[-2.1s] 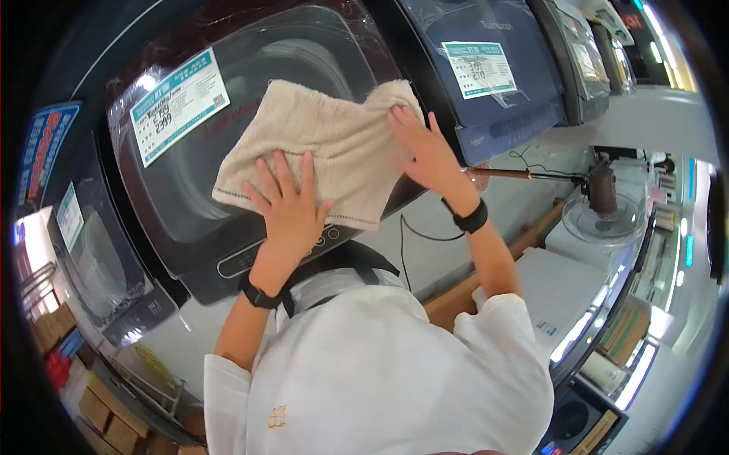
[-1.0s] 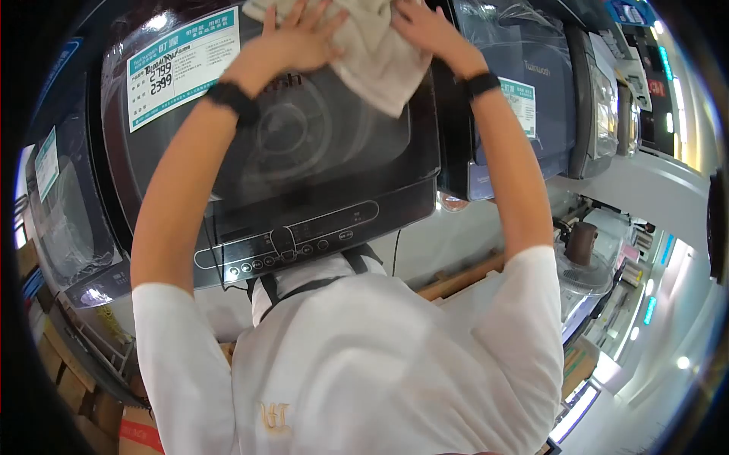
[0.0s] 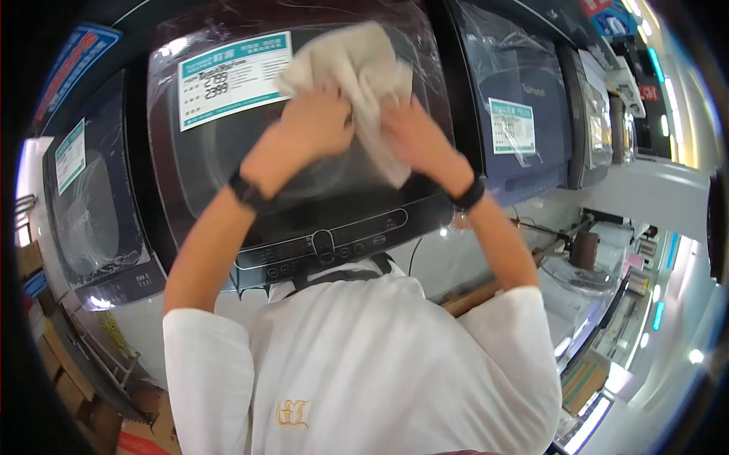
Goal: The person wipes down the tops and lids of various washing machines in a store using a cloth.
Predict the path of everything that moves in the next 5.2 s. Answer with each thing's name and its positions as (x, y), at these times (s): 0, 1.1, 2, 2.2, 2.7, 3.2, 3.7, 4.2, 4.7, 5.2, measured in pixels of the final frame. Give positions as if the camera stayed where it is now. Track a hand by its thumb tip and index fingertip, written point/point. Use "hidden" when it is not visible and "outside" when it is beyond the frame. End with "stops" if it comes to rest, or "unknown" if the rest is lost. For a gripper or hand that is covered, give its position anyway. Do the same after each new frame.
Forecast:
beige cleaning cloth: (355, 85) (331, 234) (503, 369) (527, 372) (535, 394) (528, 388) stops
left hand: (347, 128)/(341, 115) (305, 254)/(315, 232) (498, 364)/(498, 362) (523, 367)/(523, 366) (542, 385)/(542, 387) (530, 380)/(531, 381) (522, 383)/(529, 384) stops
right hand: (387, 131)/(384, 125) (320, 286)/(319, 265) (488, 382)/(500, 379) (513, 380)/(523, 379) (525, 395)/(529, 398) (521, 390)/(521, 392) (518, 394)/(517, 399) (516, 393)/(517, 394) stops

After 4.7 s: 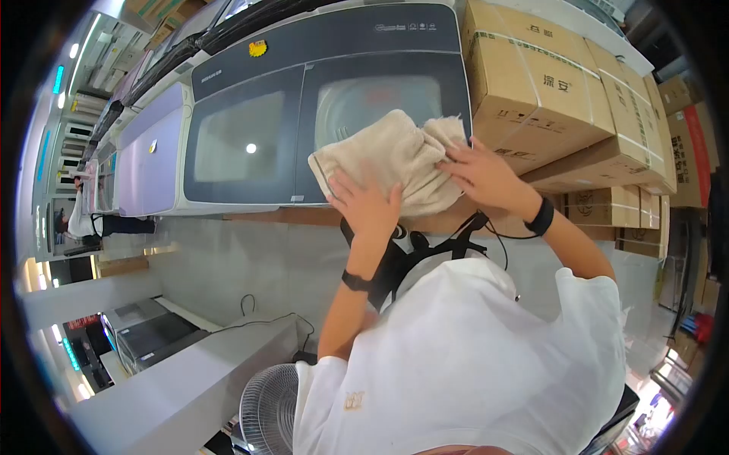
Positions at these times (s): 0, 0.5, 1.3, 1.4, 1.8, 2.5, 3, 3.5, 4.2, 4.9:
beige cleaning cloth: (395, 160) (403, 153) (394, 135) (379, 114) (376, 161) (314, 147) (263, 172) (236, 171) (223, 153) (221, 126)
left hand: (397, 182)/(362, 155) (405, 180)/(374, 152) (384, 158)/(361, 137) (379, 132)/(353, 119) (366, 184)/(342, 161) (307, 170)/(280, 154) (268, 186)/(246, 178) (248, 183)/(227, 173) (226, 167)/(213, 147) (216, 128)/(206, 111)
right hand: (456, 179)/(441, 162) (448, 178)/(434, 164) (452, 127)/(436, 110) (428, 111)/(414, 94) (448, 158)/(421, 139) (362, 141)/(345, 120) (287, 161)/(283, 150) (258, 160)/(249, 159) (244, 160)/(238, 150) (240, 148)/(239, 125)

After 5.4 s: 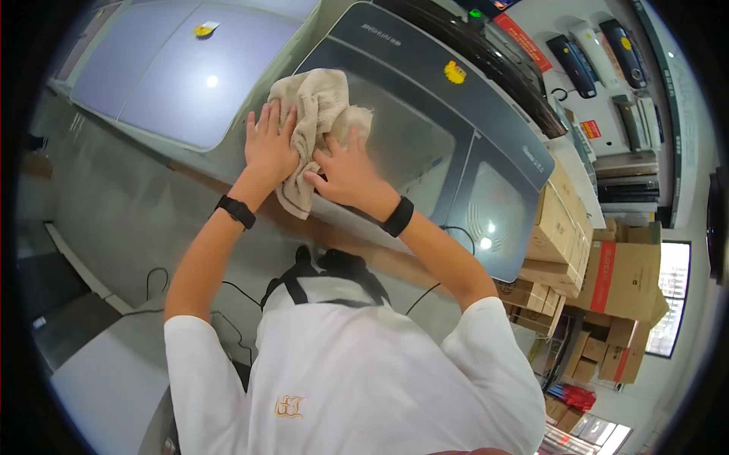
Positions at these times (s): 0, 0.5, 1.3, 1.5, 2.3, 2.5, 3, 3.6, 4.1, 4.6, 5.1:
beige cleaning cloth: (313, 125) (351, 172) (415, 191) (423, 177) (429, 177) (428, 178) (433, 159) (442, 112) (458, 187) (496, 221) (451, 216)
left hand: (293, 139)/(291, 105) (331, 193)/(334, 159) (391, 205)/(396, 170) (401, 193)/(404, 158) (412, 193)/(419, 159) (409, 190)/(412, 154) (420, 169)/(418, 131) (433, 117)/(419, 86) (446, 196)/(441, 158) (481, 229)/(488, 199) (419, 246)/(434, 222)
right hand: (309, 176)/(315, 153) (380, 248)/(379, 222) (451, 219)/(456, 203) (464, 192)/(466, 185) (454, 196)/(459, 182) (458, 197)/(461, 190) (453, 182)/(464, 166) (454, 124)/(465, 108) (470, 221)/(475, 203) (495, 255)/(509, 237) (444, 254)/(452, 238)

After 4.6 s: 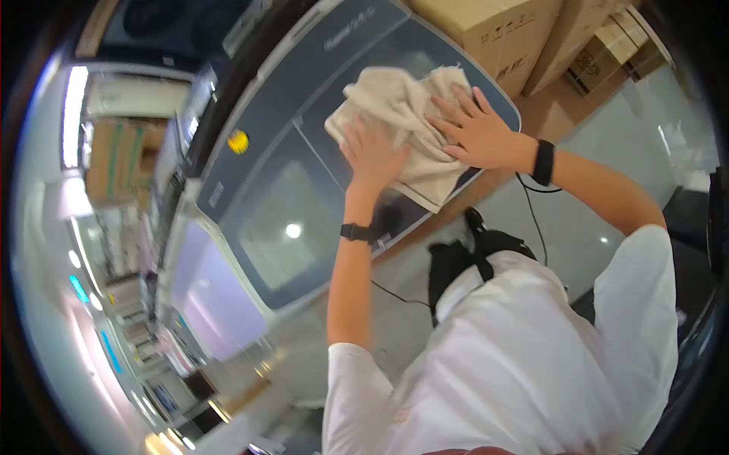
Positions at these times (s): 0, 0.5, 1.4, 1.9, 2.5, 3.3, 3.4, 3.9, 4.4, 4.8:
beige cleaning cloth: (404, 127) (357, 207) (246, 316) (237, 309) (222, 325) (216, 325) (218, 327) (216, 332) (219, 332) (213, 327)
left hand: (410, 150)/(380, 121) (367, 257)/(350, 233) (261, 335)/(242, 329) (241, 316)/(230, 318) (223, 329)/(213, 325) (217, 339)/(214, 333) (220, 339)/(216, 334) (208, 341)/(209, 340) (224, 336)/(210, 329) (222, 330)/(207, 324)
right hand: (449, 150)/(431, 118) (393, 233)/(381, 215) (265, 326)/(253, 319) (248, 316)/(241, 310) (236, 342)/(225, 331) (228, 339)/(223, 332) (230, 341)/(224, 333) (230, 331)/(220, 323) (234, 340)/(226, 330) (233, 346)/(222, 335)

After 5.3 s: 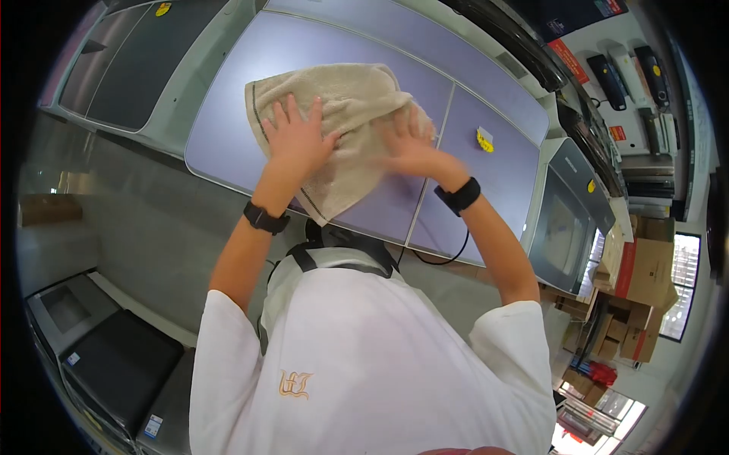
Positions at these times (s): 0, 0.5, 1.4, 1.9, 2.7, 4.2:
beige cleaning cloth: (339, 131) (277, 137) (271, 99) (337, 25) (522, 164) (392, 159)
left hand: (331, 136)/(315, 96) (274, 149)/(256, 113) (280, 123)/(262, 90) (348, 39)/(324, 16) (520, 198)/(516, 185) (377, 208)/(385, 165)
right hand: (369, 167)/(376, 123) (315, 168)/(297, 131) (302, 120)/(281, 97) (364, 39)/(363, 15) (517, 204)/(529, 192) (411, 224)/(426, 199)

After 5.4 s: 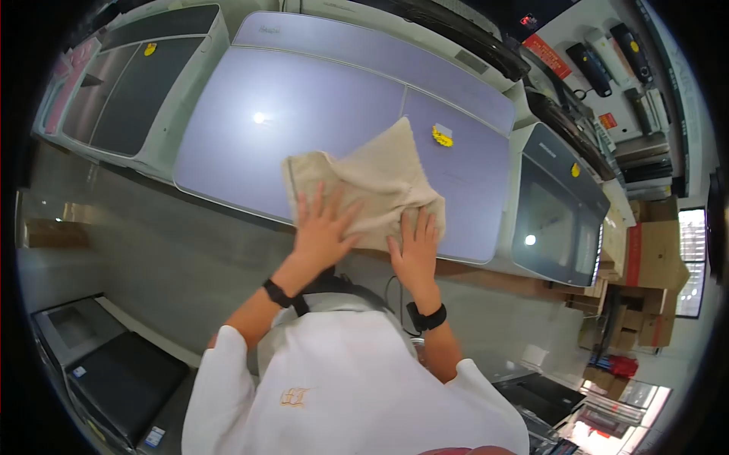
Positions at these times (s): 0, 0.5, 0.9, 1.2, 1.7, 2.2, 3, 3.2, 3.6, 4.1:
beige cleaning cloth: (370, 188) (358, 183) (362, 179) (370, 187) (330, 178) (261, 168) (218, 115) (214, 120) (245, 60) (238, 59)
left hand: (359, 237)/(362, 200) (345, 208)/(338, 174) (342, 208)/(340, 175) (333, 209)/(336, 176) (304, 208)/(297, 178) (233, 182)/(227, 154) (196, 137)/(197, 114) (193, 148)/(195, 123) (238, 51)/(241, 43) (219, 92)/(219, 69)
right hand: (392, 238)/(409, 210) (372, 235)/(378, 207) (363, 235)/(363, 211) (396, 229)/(406, 203) (330, 220)/(338, 190) (295, 229)/(287, 187) (217, 158)/(222, 125) (207, 171)/(211, 137) (235, 76)/(244, 50) (236, 96)/(243, 72)

